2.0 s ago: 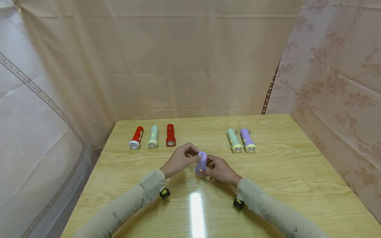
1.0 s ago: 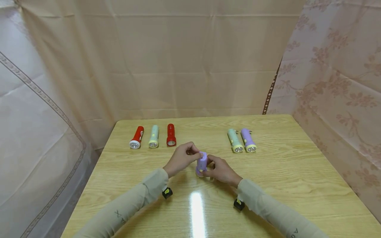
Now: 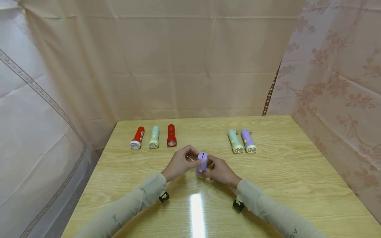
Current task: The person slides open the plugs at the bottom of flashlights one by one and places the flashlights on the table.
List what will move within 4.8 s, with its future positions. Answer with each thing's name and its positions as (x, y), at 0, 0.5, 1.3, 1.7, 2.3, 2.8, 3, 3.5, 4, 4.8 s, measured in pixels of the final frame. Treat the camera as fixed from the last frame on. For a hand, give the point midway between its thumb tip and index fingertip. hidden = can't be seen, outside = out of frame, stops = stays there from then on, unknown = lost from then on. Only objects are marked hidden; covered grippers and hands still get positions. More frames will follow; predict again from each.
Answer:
purple flashlight: (202, 165) (202, 164) (199, 162) (199, 160) (203, 155) (208, 152) (209, 151) (213, 148) (215, 146) (218, 142)
left hand: (202, 158) (203, 159) (198, 151) (198, 146) (202, 141) (207, 138) (208, 137) (212, 136) (215, 134) (216, 132)
right hand: (201, 170) (200, 169) (199, 171) (202, 168) (206, 164) (210, 161) (211, 160) (215, 157) (217, 154) (220, 149)

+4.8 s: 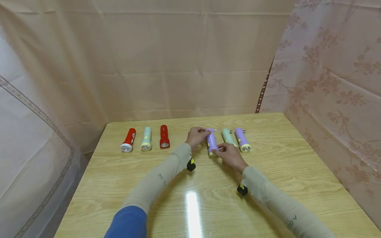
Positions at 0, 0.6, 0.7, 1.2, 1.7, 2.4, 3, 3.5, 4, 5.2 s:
left hand: (210, 132) (211, 131) (212, 131) (212, 131) (213, 132) (212, 134) (208, 137) (202, 144) (192, 156) (183, 160)
right hand: (215, 149) (217, 147) (217, 147) (217, 145) (218, 145) (217, 145) (218, 143) (213, 150) (207, 163) (199, 171)

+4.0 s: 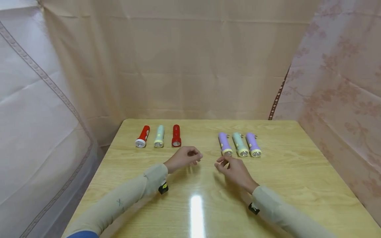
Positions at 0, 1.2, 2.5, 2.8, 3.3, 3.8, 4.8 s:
left hand: (203, 156) (193, 159) (177, 154) (171, 150) (158, 143) (158, 134) (170, 127)
right hand: (216, 163) (208, 170) (192, 172) (189, 169) (183, 166) (184, 158) (182, 147)

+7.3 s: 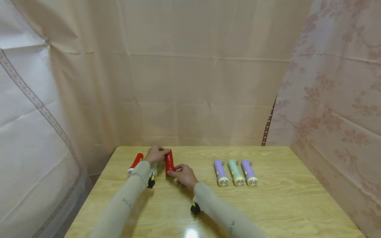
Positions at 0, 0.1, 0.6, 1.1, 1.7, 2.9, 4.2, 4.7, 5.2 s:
all-red flashlight: (170, 163) (170, 162) (172, 161) (173, 164) (175, 167) (183, 180) (193, 193) stops
left hand: (169, 151) (170, 151) (170, 149) (172, 152) (175, 154) (184, 165) (193, 177) stops
right hand: (171, 171) (172, 170) (174, 169) (176, 171) (179, 175) (187, 189) (195, 202) stops

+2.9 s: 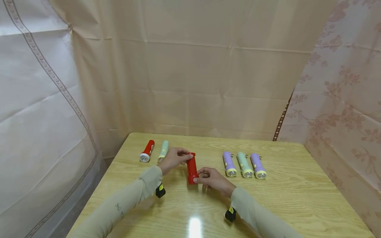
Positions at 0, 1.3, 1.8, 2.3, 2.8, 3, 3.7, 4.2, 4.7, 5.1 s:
all-red flashlight: (192, 169) (201, 182) (201, 184) (202, 183) (203, 185) (203, 187) (204, 191) stops
left hand: (193, 155) (202, 167) (202, 169) (203, 169) (205, 172) (206, 175) (207, 183) (205, 180) stops
right hand: (195, 177) (202, 190) stops

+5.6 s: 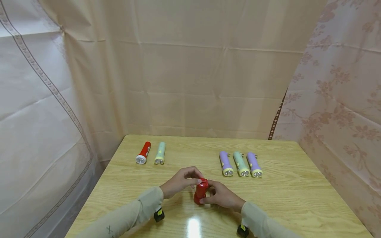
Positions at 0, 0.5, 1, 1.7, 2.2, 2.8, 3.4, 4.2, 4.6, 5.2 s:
all-red flashlight: (201, 192) (201, 191) (201, 192) (201, 192) (201, 192) (201, 189) (199, 186) (201, 179) (203, 174) (204, 169)
left hand: (203, 179) (203, 180) (204, 180) (204, 180) (204, 180) (204, 181) (200, 172) (201, 164) (203, 159) (205, 156)
right hand: (199, 192) (199, 192) (199, 193) (199, 193) (199, 193) (200, 194) (200, 195) (202, 188) (204, 183) (206, 177)

